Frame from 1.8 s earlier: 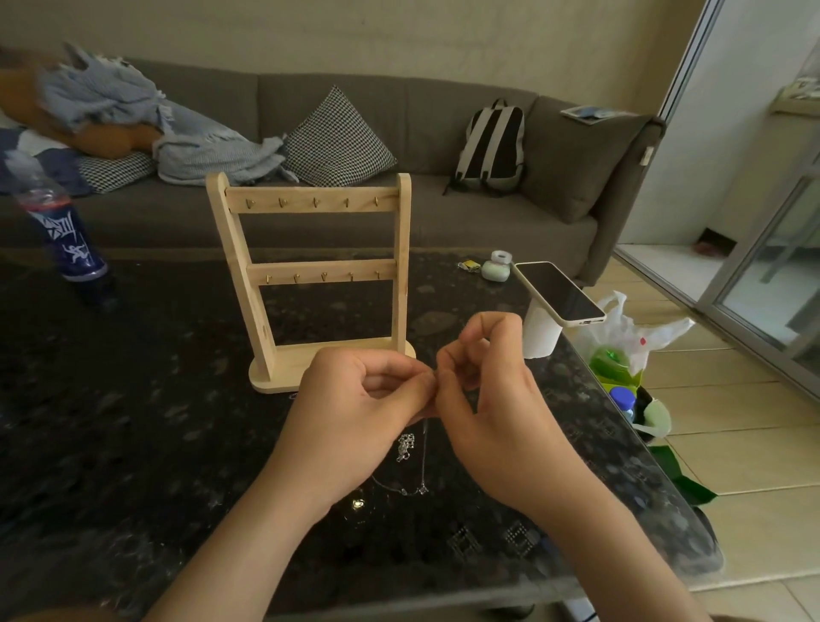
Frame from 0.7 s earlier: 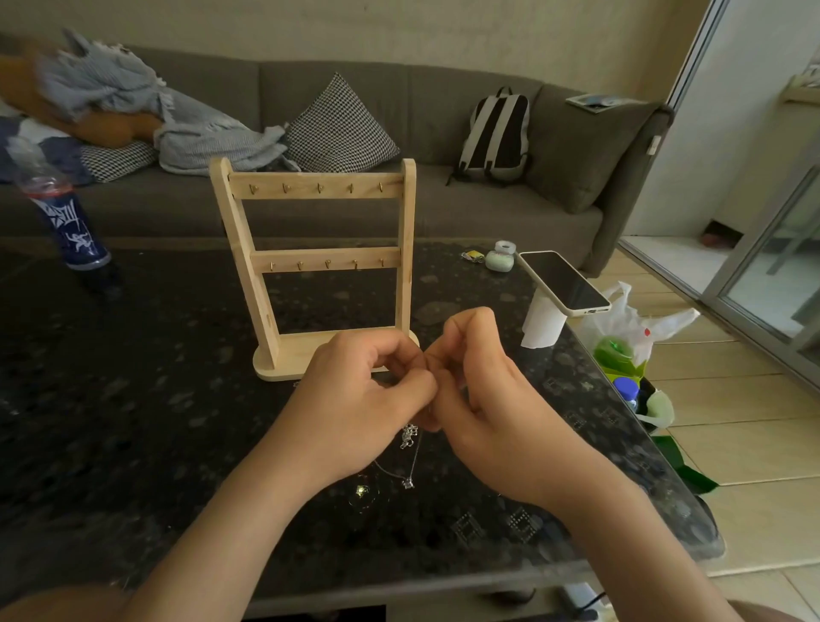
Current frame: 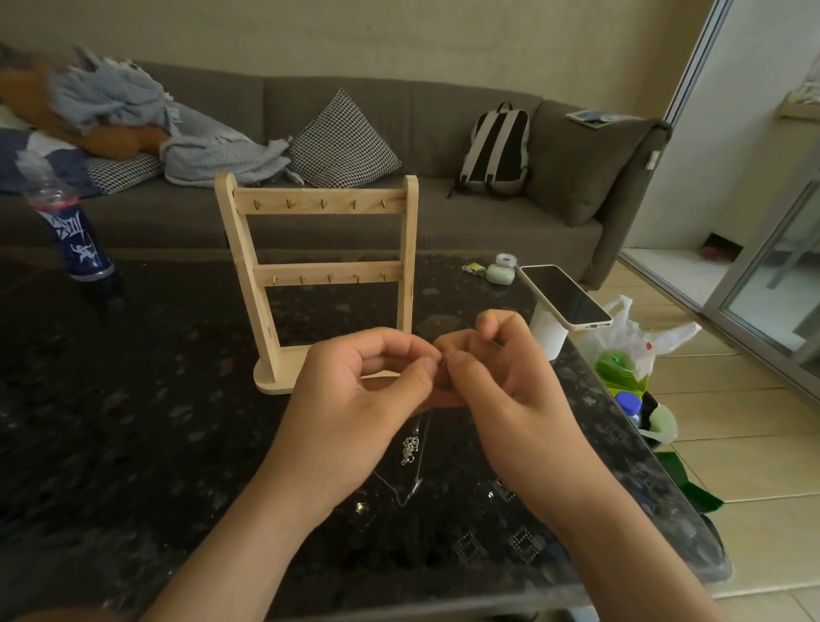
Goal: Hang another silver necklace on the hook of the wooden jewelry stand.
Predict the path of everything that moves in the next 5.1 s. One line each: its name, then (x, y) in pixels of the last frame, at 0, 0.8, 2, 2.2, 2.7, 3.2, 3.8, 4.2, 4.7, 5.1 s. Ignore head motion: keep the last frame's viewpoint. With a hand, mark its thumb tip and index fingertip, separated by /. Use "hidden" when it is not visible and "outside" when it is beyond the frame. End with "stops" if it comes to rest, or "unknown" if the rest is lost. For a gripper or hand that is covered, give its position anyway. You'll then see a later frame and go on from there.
thin silver chain necklace: (418, 477) (419, 459) (441, 482) (426, 491) (406, 486) (431, 472) (426, 474) (417, 476) (410, 480) (408, 479)
left hand: (427, 371)/(440, 361) (445, 400)/(441, 401) (453, 410)/(443, 406) (454, 435)/(439, 424) (413, 372)/(431, 385) (416, 377)/(442, 397) (421, 382)/(438, 417) (419, 373)/(435, 404) (404, 373)/(414, 387) (405, 369)/(430, 395)
right hand: (455, 357)/(468, 342) (438, 388)/(451, 372) (449, 395)/(458, 378) (442, 411)/(449, 394) (445, 375)/(462, 356) (432, 386)/(469, 342) (431, 385)/(453, 366) (431, 373)/(451, 356) (451, 357)/(444, 355) (421, 380)/(412, 377)

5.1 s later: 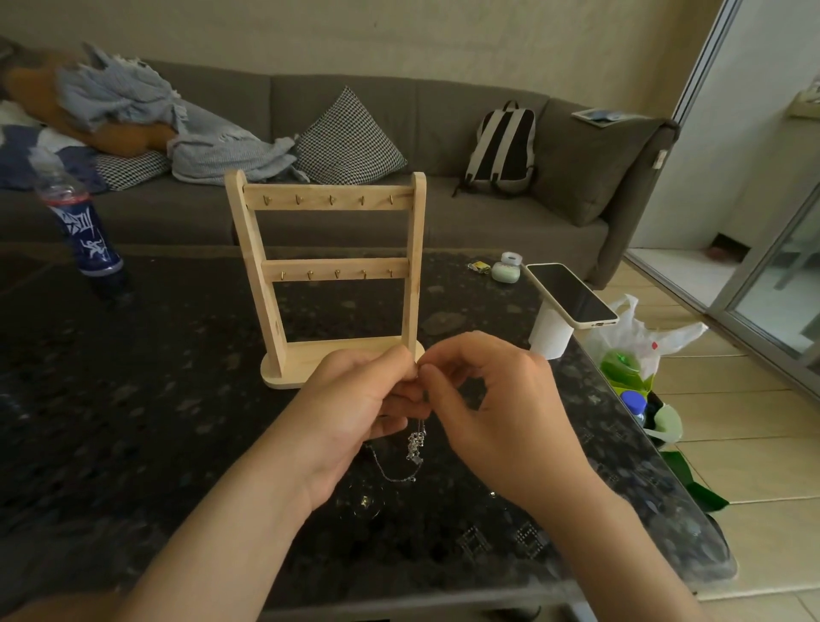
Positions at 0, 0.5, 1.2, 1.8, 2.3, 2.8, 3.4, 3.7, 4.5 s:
left hand: (413, 363)/(436, 389) (419, 368)/(439, 400) (420, 375)/(440, 402) (404, 363)/(417, 377) (415, 375)/(436, 404) (413, 370)/(420, 417) (413, 369)/(430, 406) stops
right hand: (428, 374)/(419, 371) (437, 378)/(428, 383) (421, 380)/(424, 383) (439, 364)/(452, 346) (419, 383)/(440, 348) (414, 383)/(428, 367) (421, 381)/(443, 349) (422, 388)/(429, 357) (422, 381)/(459, 349)

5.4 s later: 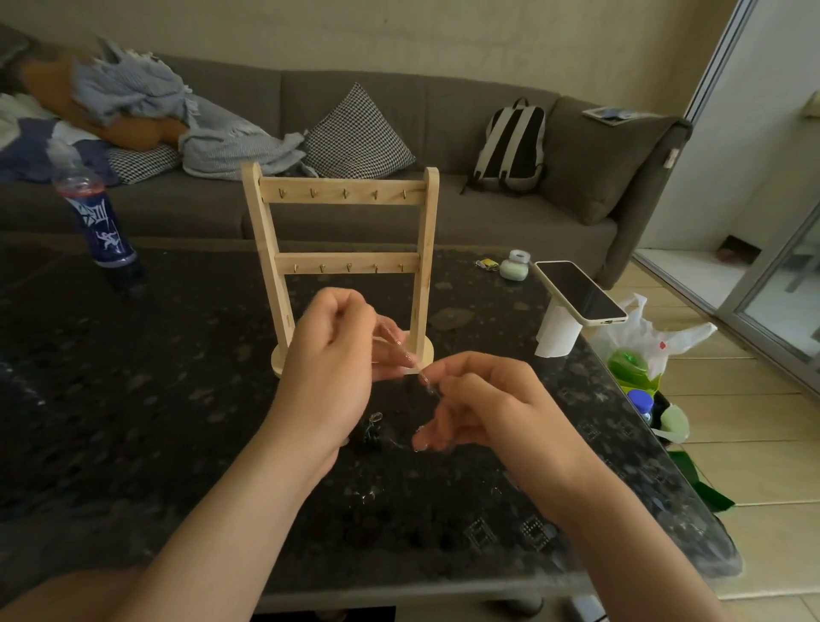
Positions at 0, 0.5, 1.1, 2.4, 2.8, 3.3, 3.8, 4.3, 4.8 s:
thin silver chain necklace: (427, 385) (490, 472) (538, 511) (488, 414) (510, 456) (511, 478) (514, 481) (515, 473) (513, 469)
left hand: (358, 300)/(377, 306) (322, 304)/(342, 294) (416, 350)/(435, 367) (448, 383)/(462, 428) (434, 364)/(456, 361) (449, 373)/(454, 365) (457, 394)/(459, 386) (459, 401)/(461, 398) (431, 355)/(439, 371)
right hand: (447, 383)/(424, 386) (477, 344)/(426, 337) (504, 372)/(494, 373) (443, 403)/(459, 413) (464, 360)/(457, 378) (454, 363)/(451, 384) (455, 383)/(454, 402) (454, 383)/(462, 423) (465, 376)/(450, 355)

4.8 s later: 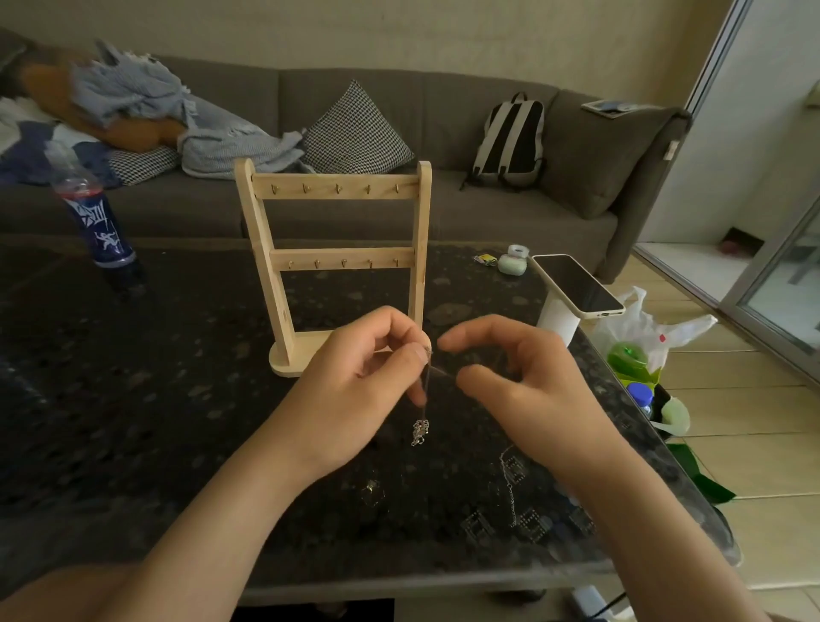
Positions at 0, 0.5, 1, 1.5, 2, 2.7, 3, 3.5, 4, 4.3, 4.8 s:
thin silver chain necklace: (505, 459) (521, 451) (466, 474) (454, 474) (467, 474) (439, 475) (462, 475) (457, 468) (453, 474) (447, 473) (469, 475)
left hand: (422, 347)/(430, 363) (403, 344)/(422, 359) (424, 345)/(440, 364) (421, 348)/(436, 370) (412, 338)/(431, 351) (400, 343)/(422, 349) (407, 335)/(423, 346) (428, 354)/(434, 355) (421, 355)/(425, 352) (428, 355)/(431, 360) (411, 336)/(417, 341)
right hand: (457, 368)/(442, 347) (485, 329)/(461, 350) (466, 351)/(440, 353) (432, 371)/(416, 378) (442, 353)/(440, 358) (437, 373)/(427, 348) (448, 354)/(431, 339) (426, 367)/(433, 369) (432, 358)/(419, 373) (439, 370)/(443, 409) (428, 360)/(431, 414)

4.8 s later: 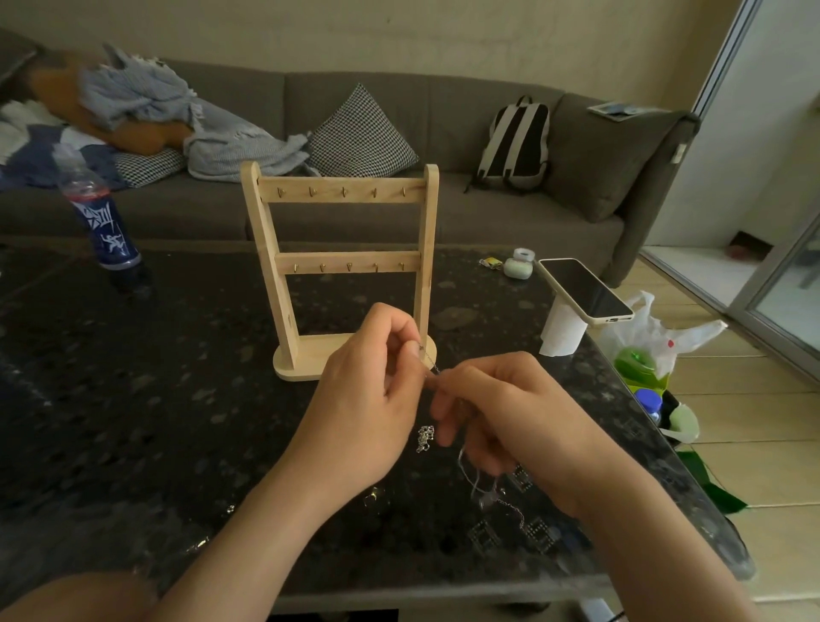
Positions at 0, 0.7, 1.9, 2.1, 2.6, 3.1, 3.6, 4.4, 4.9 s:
thin silver chain necklace: (477, 485) (481, 481) (473, 481) (465, 482) (469, 483) (454, 453) (437, 466) (412, 478) (424, 486)
left hand: (417, 342)/(423, 347) (387, 329)/(401, 329) (436, 361)/(450, 390) (434, 372)/(448, 400) (434, 371)/(447, 401) (427, 350)/(444, 372) (431, 354)/(448, 369) (423, 367)/(437, 392) (425, 378)/(443, 403)
right hand: (434, 367)/(437, 421) (442, 386)/(430, 367) (446, 377)/(479, 322) (442, 381)/(467, 329) (445, 379)/(474, 347) (464, 343)/(482, 328) (451, 357)/(473, 324) (442, 375)/(471, 325) (441, 382)/(458, 345)

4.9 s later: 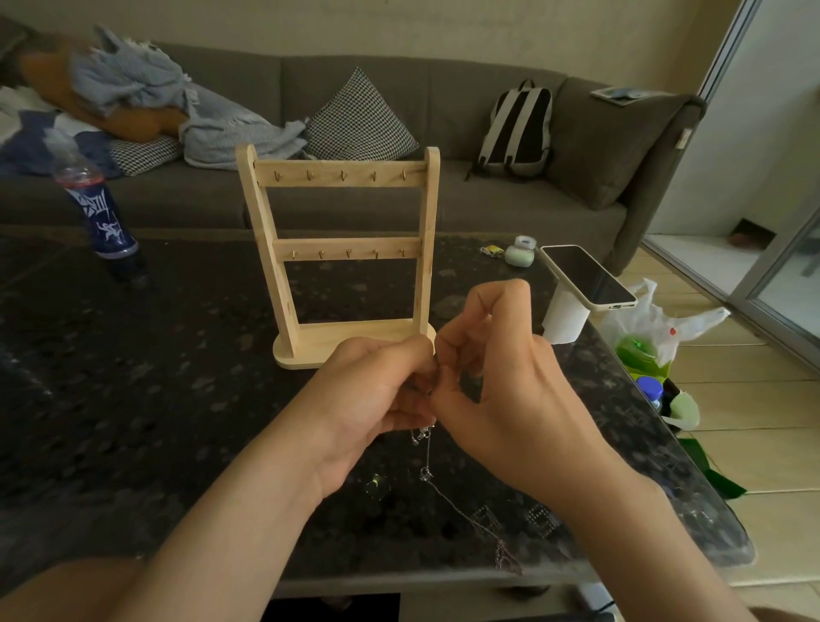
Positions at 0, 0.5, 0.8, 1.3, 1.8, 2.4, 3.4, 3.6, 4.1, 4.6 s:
thin silver chain necklace: (427, 472) (450, 452) (432, 456) (447, 470) (431, 468) (428, 470) (432, 475) (465, 460) (484, 447) (483, 449)
left hand: (427, 365)/(446, 390) (440, 351)/(453, 347) (444, 358)/(454, 349) (453, 368)/(452, 368) (449, 366)/(452, 362) (456, 374)/(442, 368) (382, 334)/(409, 312) (375, 327)/(404, 304) (434, 338)/(435, 334) (442, 338)/(455, 328)
right hand: (444, 369)/(462, 330) (458, 340)/(501, 311) (458, 348)/(501, 313) (461, 363)/(480, 325) (451, 360)/(480, 315) (450, 362)/(470, 326) (440, 403)/(417, 416) (444, 363)/(421, 378) (464, 333)/(445, 345) (473, 326)/(463, 328)

